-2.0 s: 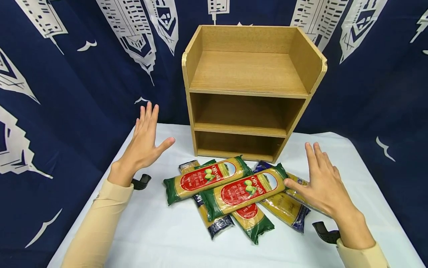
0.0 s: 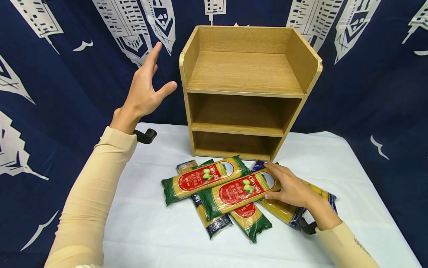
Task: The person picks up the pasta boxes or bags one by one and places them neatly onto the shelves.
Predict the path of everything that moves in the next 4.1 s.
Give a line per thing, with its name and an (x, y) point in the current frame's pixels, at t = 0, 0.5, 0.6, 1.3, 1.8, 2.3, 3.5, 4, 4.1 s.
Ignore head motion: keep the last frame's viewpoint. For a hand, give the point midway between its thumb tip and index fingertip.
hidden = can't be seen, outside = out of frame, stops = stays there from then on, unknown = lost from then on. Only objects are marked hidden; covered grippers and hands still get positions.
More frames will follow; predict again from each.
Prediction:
green and red Olivoila spaghetti bag: (241, 191) (241, 191) (241, 191) (242, 192) (244, 194) (245, 195) (249, 198) stops
left hand: (174, 63) (185, 59) (185, 60) (192, 59) (193, 61) stops
right hand: (269, 180) (266, 180) (266, 180) (267, 179) (269, 184) (272, 188) (276, 193) stops

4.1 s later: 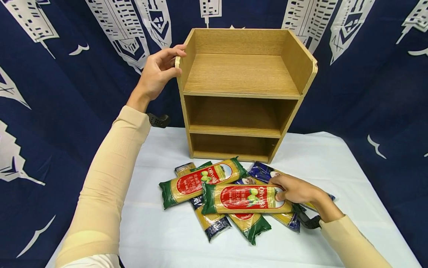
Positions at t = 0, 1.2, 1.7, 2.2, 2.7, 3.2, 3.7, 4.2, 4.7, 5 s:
green and red Olivoila spaghetti bag: (249, 199) (256, 175) (261, 161) (266, 152) (273, 144) (282, 132) (290, 123) (293, 114) (291, 109) (290, 105)
right hand: (276, 195) (288, 187) (291, 181) (295, 175) (300, 170) (306, 162) (309, 152) (311, 141) (308, 136) (308, 131)

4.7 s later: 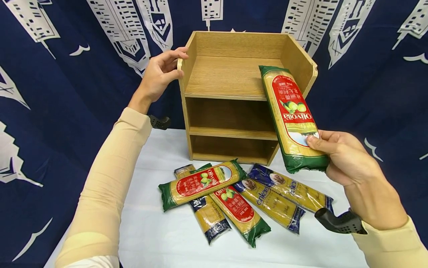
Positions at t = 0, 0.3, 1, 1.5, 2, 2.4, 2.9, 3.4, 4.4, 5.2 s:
green and red Olivoila spaghetti bag: (292, 111) (292, 107) (287, 99) (285, 93) (283, 88) (282, 86) (282, 87) (285, 87) (282, 83) (280, 78)
right hand: (309, 138) (309, 133) (304, 122) (301, 112) (298, 103) (297, 101) (305, 108) (302, 115) (298, 105) (298, 101)

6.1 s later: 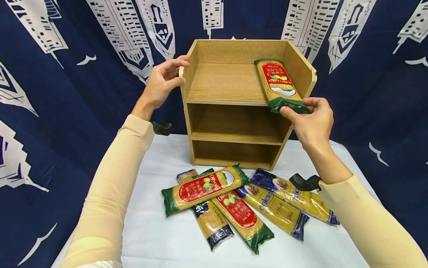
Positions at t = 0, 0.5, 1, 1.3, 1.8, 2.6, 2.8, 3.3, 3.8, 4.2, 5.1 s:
right hand: (297, 105) (299, 114) (299, 128) (284, 134) (251, 150) (227, 163) (223, 167) (220, 173) (223, 180) (225, 183) (231, 184)

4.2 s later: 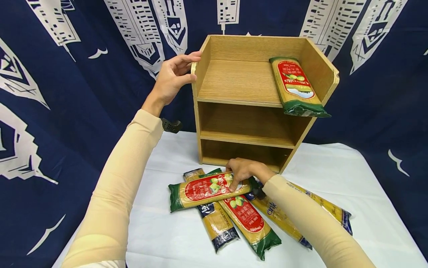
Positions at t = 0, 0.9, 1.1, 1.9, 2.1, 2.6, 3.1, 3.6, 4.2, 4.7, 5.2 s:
green and red Olivoila spaghetti bag: (212, 188) (214, 190) (215, 191) (218, 197) (218, 199) (219, 202) (223, 203) (225, 195) (238, 174) (253, 159) (274, 139)
right hand: (233, 184) (239, 186) (240, 187) (241, 197) (240, 200) (242, 205) (245, 205) (250, 201) (263, 190) (277, 179) (289, 160)

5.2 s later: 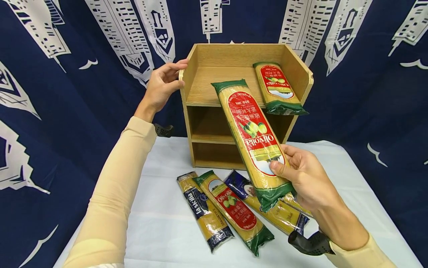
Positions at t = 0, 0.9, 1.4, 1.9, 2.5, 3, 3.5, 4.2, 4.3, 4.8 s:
green and red Olivoila spaghetti bag: (251, 133) (251, 111) (249, 103) (248, 101) (248, 100) (249, 100) (247, 95) (246, 88) (246, 87) (246, 83)
right hand: (272, 155) (262, 128) (258, 115) (257, 115) (263, 130) (261, 124) (261, 120) (263, 113) (262, 112) (261, 108)

